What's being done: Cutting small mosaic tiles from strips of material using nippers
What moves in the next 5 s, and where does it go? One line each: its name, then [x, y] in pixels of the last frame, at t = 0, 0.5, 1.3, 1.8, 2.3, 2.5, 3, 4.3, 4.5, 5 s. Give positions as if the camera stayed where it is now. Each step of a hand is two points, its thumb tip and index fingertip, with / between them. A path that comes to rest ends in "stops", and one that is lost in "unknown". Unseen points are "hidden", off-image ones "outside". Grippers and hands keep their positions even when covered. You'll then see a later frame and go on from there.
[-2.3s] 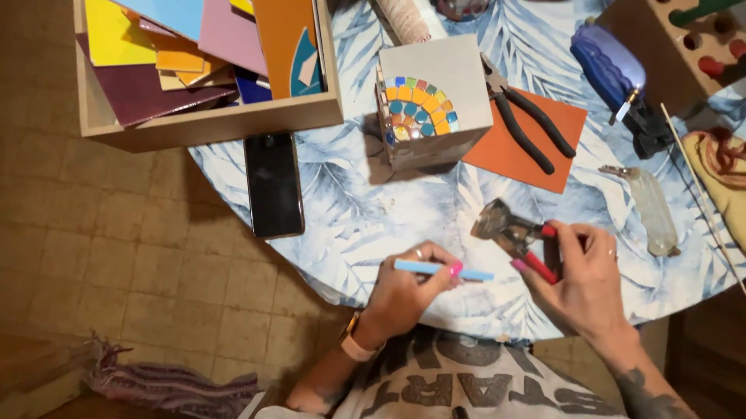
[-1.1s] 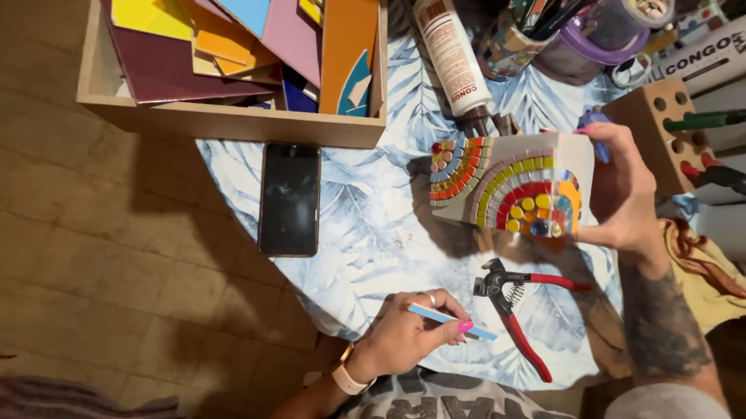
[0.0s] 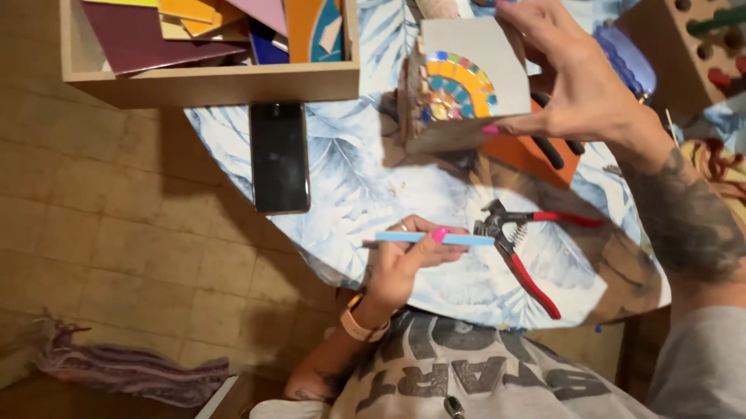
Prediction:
red-handled tile nippers: [516, 236] [520, 236] [592, 208] [561, 187] [534, 202] [529, 204] [528, 206] [583, 178] [571, 186] [535, 201]
light blue tile strip: [434, 239] [454, 234] [459, 245] [449, 233] [451, 232] [454, 234] [457, 236] [537, 259] [525, 245] [463, 236]
left hand: [441, 234]/[446, 238] [473, 236]/[461, 229] [485, 248]/[466, 239] [476, 237]/[455, 228] [480, 234]/[459, 226] [484, 234]/[460, 227] [487, 235]/[465, 228] [547, 259]/[544, 264] [536, 253]/[540, 247] [486, 237]/[471, 226]
right hand: [491, 125]/[501, 4] [510, 277]/[539, 270] [621, 239]/[626, 250] [583, 222]/[567, 200] [580, 223]/[555, 189] [577, 222]/[553, 186] [577, 226]/[551, 189] [610, 214]/[590, 181] [601, 217]/[587, 183] [584, 222]/[563, 188]

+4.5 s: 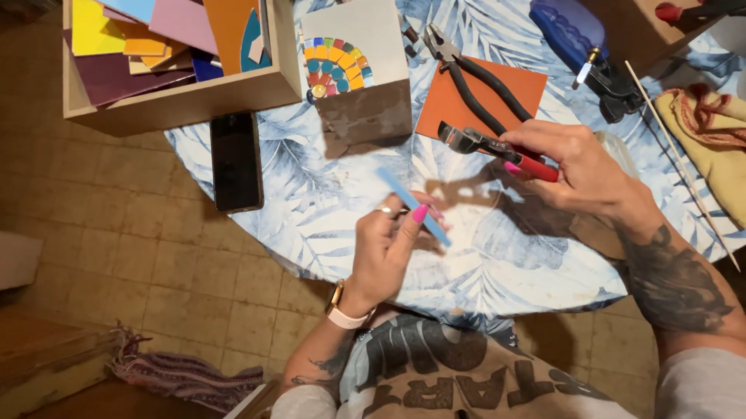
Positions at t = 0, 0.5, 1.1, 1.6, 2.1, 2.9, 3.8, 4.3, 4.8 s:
red-handled tile nippers: [499, 150] [476, 172] [472, 180] [472, 184] stops
light blue tile strip: [413, 206] [362, 205] stops
left hand: [419, 211]/[433, 208] [381, 204]/[373, 196] [383, 203]/[372, 198] stops
right hand: [514, 174]/[500, 141] [515, 186]/[489, 153] [510, 194]/[486, 160] [514, 197]/[486, 161] [513, 199]/[485, 167] [512, 201]/[486, 167] [512, 198]/[486, 175] stops

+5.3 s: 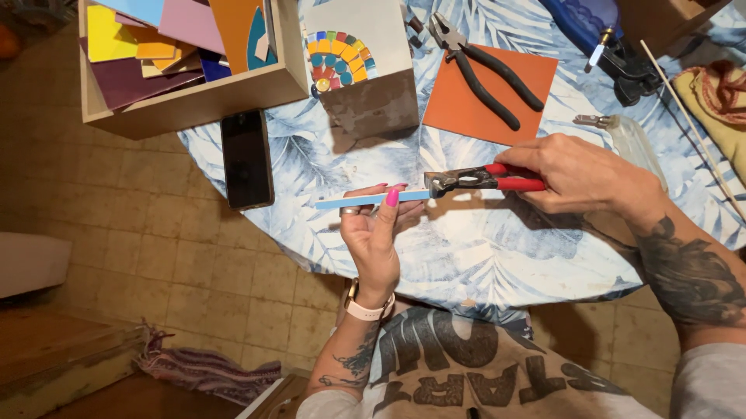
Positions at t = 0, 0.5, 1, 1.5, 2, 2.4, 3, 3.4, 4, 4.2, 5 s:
right hand: [524, 188]/[504, 173] [528, 190]/[503, 172] [521, 185]/[514, 175] [521, 189]/[490, 156] [517, 189]/[486, 158] [516, 193]/[484, 154] [515, 193]/[481, 151] [517, 196]/[482, 158] [518, 195]/[488, 163] [520, 193]/[494, 169] [522, 185]/[491, 152]

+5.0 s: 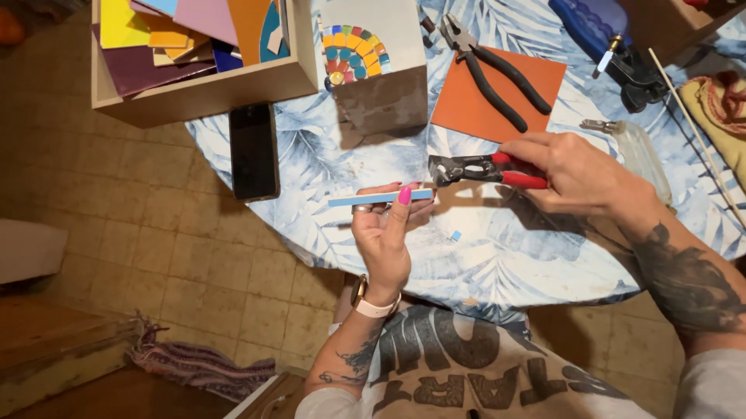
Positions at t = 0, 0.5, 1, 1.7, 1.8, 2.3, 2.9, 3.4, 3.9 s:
right hand: [528, 186]/[498, 153] [521, 195]/[490, 160] [522, 197]/[490, 161] [520, 198]/[488, 165] [521, 199]/[490, 166] [523, 198]/[494, 169] [529, 191]/[500, 167] [523, 178]/[510, 168] [522, 192]/[490, 157]

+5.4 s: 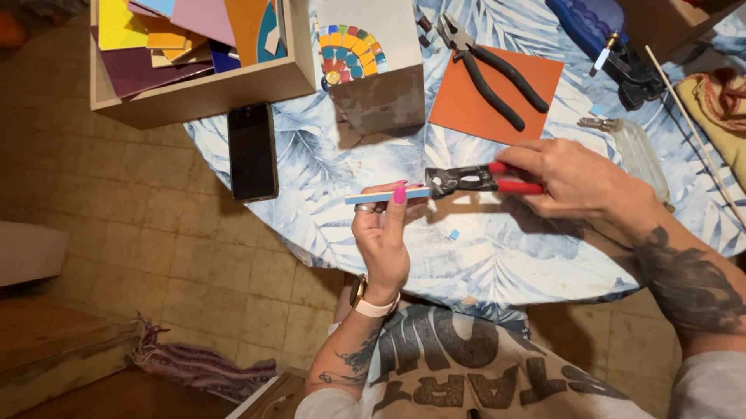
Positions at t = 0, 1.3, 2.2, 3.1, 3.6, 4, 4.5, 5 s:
right hand: [521, 190]/[499, 161] [514, 197]/[487, 163] [521, 198]/[490, 162] [520, 197]/[490, 165] [526, 197]/[494, 164] [525, 181]/[499, 148] [515, 193]/[486, 151] [516, 194]/[485, 152]

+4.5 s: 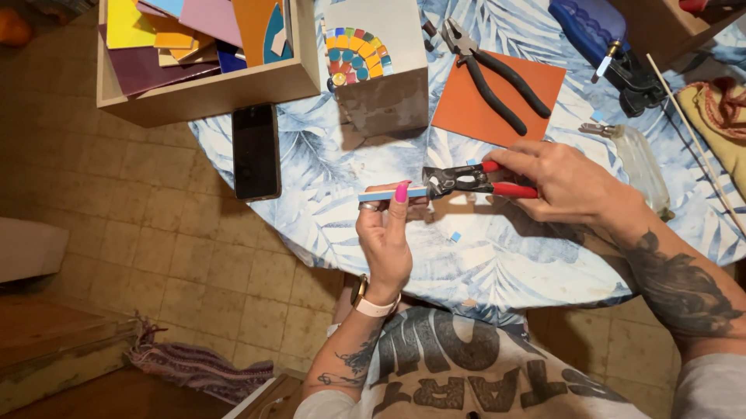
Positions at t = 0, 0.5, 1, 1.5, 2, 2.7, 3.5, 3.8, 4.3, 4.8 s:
light blue tile strip: [393, 194] [394, 194] [398, 193] [398, 195] [400, 196] [401, 196] [407, 189] stops
left hand: [401, 192]/[407, 185] [405, 191]/[409, 183] [400, 193]/[407, 185] [404, 192]/[404, 189] [407, 193]/[407, 192] [407, 193]/[407, 194] [394, 191]/[394, 187] stops
right hand: [516, 196]/[488, 153] [517, 196]/[487, 154] [522, 194]/[495, 162] [523, 196]/[492, 155] [519, 198]/[488, 158] [518, 199]/[487, 160] [530, 195]/[497, 162] [529, 194]/[496, 162] [525, 186]/[505, 169] [524, 195]/[493, 154]

